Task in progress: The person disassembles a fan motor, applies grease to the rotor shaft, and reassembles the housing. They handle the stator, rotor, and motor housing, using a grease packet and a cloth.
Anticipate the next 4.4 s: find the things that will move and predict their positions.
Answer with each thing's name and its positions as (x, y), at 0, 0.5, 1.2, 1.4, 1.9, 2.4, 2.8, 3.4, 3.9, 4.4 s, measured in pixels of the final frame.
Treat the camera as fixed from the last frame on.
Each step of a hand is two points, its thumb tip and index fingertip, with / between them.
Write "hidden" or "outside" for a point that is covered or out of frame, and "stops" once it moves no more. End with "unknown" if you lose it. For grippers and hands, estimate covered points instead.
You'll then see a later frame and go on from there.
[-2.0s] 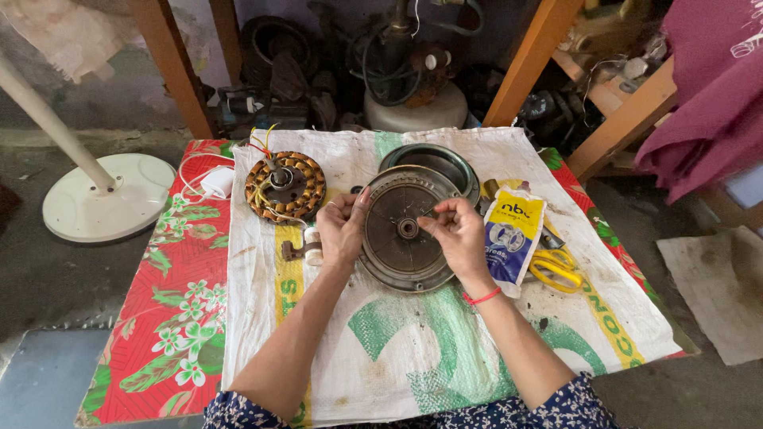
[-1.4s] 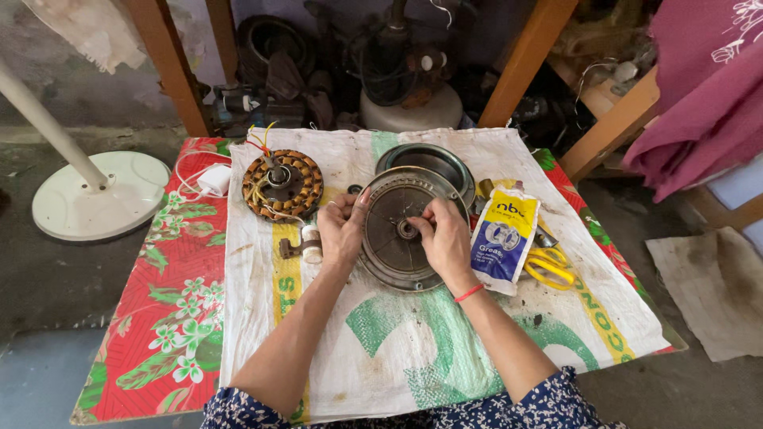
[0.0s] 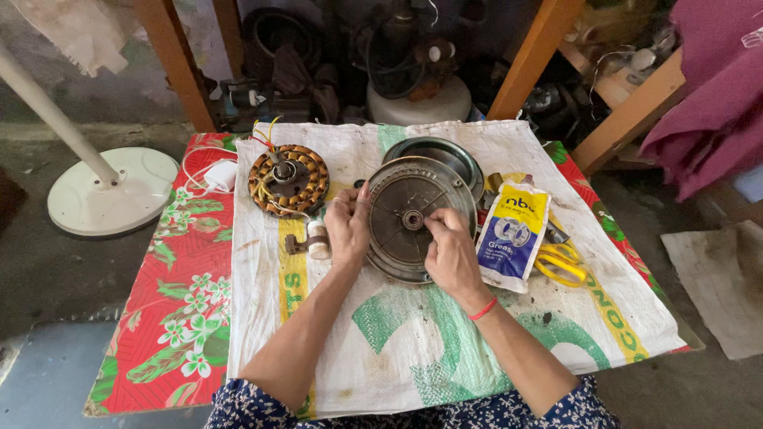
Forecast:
right hand: (439, 241)/(426, 218) (420, 258)/(422, 230) (433, 255)/(419, 217) (425, 258)/(416, 226) (431, 250)/(416, 206) (420, 253)/(406, 214) (438, 245)/(418, 222) (443, 239)/(425, 210) (428, 253)/(413, 220) (440, 242)/(418, 202)

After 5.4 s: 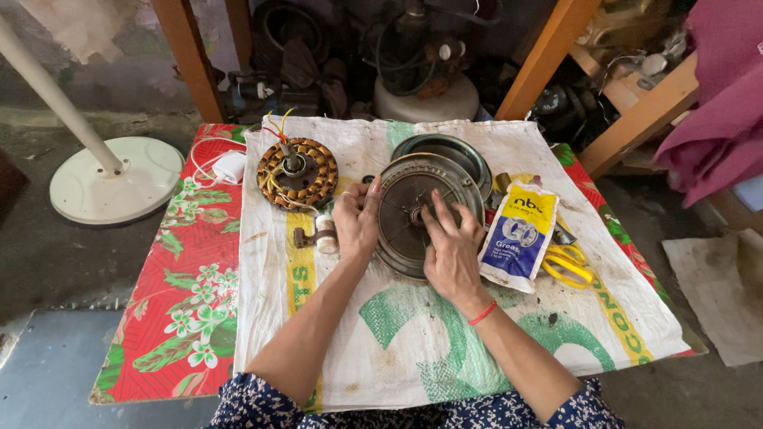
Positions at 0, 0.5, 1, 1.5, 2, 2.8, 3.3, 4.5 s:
right hand: (434, 247)/(426, 211) (433, 247)/(415, 217) (438, 245)/(417, 214) (438, 253)/(431, 223) (439, 246)/(425, 211) (450, 240)/(434, 231) (430, 252)/(413, 216) (436, 237)/(413, 213)

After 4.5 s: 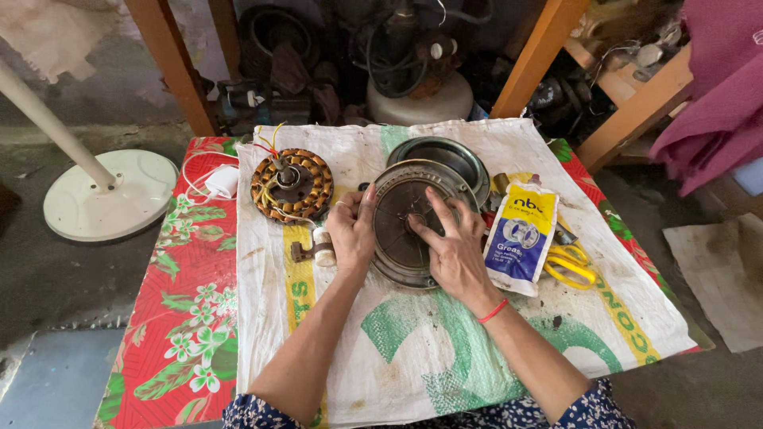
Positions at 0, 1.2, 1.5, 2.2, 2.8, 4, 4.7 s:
right hand: (435, 246)/(411, 223) (448, 244)/(426, 228) (441, 250)/(419, 235) (440, 248)/(429, 219) (435, 246)/(411, 220) (447, 257)/(433, 236) (450, 259)/(435, 227)

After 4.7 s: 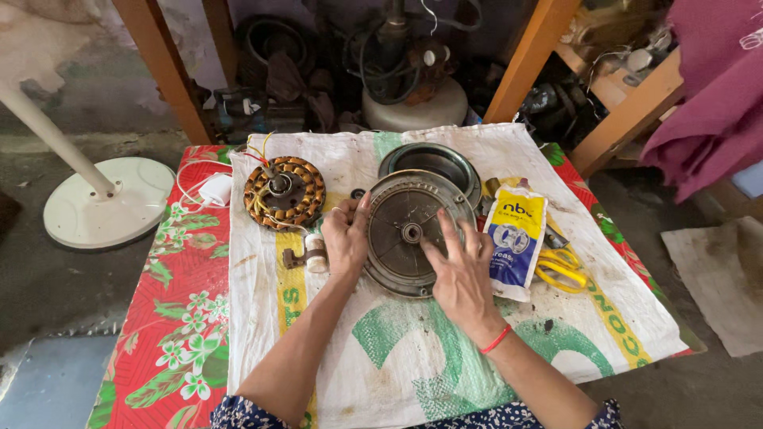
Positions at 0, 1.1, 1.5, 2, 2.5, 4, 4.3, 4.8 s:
grey metal motor cover with bearing: (412, 232) (415, 233) (414, 237) (415, 249) (415, 249) (421, 249) (423, 250) (414, 252)
maroon cloth: (717, 101) (730, 87) (687, 177) (680, 237) (585, 314) (605, 221) (588, 253) (575, 255)
left hand: (368, 197)/(365, 207) (377, 197)/(360, 194) (373, 198)/(357, 195) (493, 236)/(485, 182) (509, 237)/(522, 260) (402, 202)/(393, 190) (398, 204)/(386, 191) (385, 200)/(369, 208)
right hand: (443, 265)/(427, 233) outside (754, 153)/(734, 129) (705, 244)/(677, 206) (523, 310)/(519, 284) (607, 150)/(603, 127) (560, 193)/(569, 180) (558, 194)/(581, 166)

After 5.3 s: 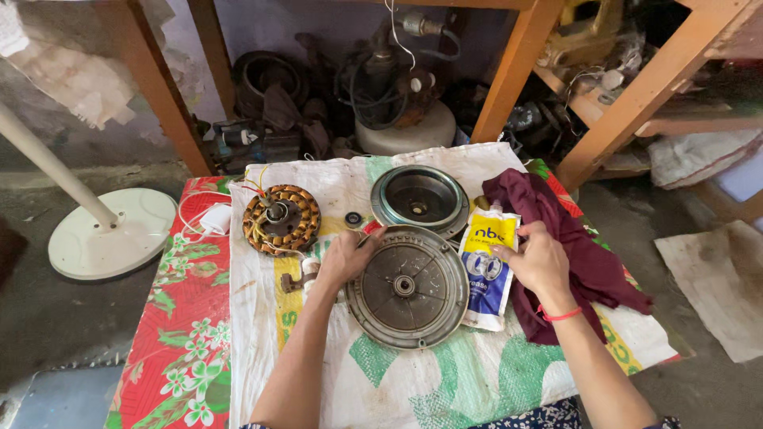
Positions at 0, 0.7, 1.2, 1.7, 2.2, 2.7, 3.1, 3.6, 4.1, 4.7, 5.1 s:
grey metal motor cover with bearing: (405, 286) (407, 289) (411, 288) (412, 288) (432, 296) (411, 278) (448, 321) (449, 323) (451, 321) (412, 287) (409, 289)
yellow and blue grease packet: (488, 267) (489, 193) stops
left hand: (378, 234)/(362, 248) (378, 238)/(363, 252) (381, 236)/(365, 253) (383, 234)/(369, 250) (390, 248)/(384, 264) (377, 225)/(367, 241) (412, 261)/(402, 272) (394, 259)/(386, 257) (382, 256)/(368, 255) (389, 240)/(369, 251) (387, 245)/(368, 254)
right hand: (496, 248)/(525, 233) (503, 171)/(511, 157) (504, 190)/(514, 183) (478, 199)/(487, 191) (463, 206)/(469, 197) (460, 208)/(464, 203) (450, 216)/(455, 212) (440, 257)/(448, 242) (439, 259)/(444, 255) (436, 229)/(444, 232) (450, 217)/(455, 216)

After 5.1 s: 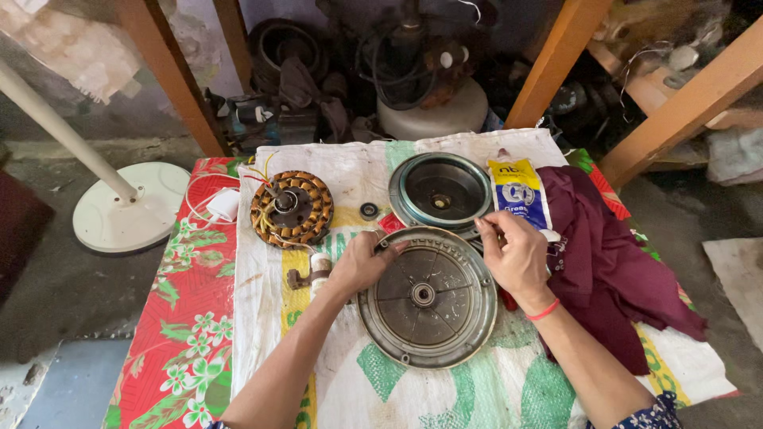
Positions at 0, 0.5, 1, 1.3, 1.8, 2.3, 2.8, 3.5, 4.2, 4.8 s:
copper-wound stator with shaft: (291, 209) (291, 209) (291, 209) (291, 209) (291, 209) (296, 215) (308, 213) (439, 278) (428, 281) (450, 294)
white cylindrical capacitor with bracket: (320, 272) (320, 272) (320, 272) (320, 272) (320, 272) (320, 272) (320, 272) (310, 291) stops
left hand: (402, 247)/(382, 255) (404, 245)/(387, 249) (405, 249)/(383, 257) (406, 250)/(381, 260) (316, 199)/(296, 218) (285, 194)/(269, 192) (297, 180)/(286, 188) (446, 238)/(433, 244) (418, 218)/(424, 226) (460, 258)/(451, 249)
right hand: (478, 222)/(484, 221) (481, 229)/(494, 199) (486, 235)/(492, 204) (488, 234)/(502, 204) stops

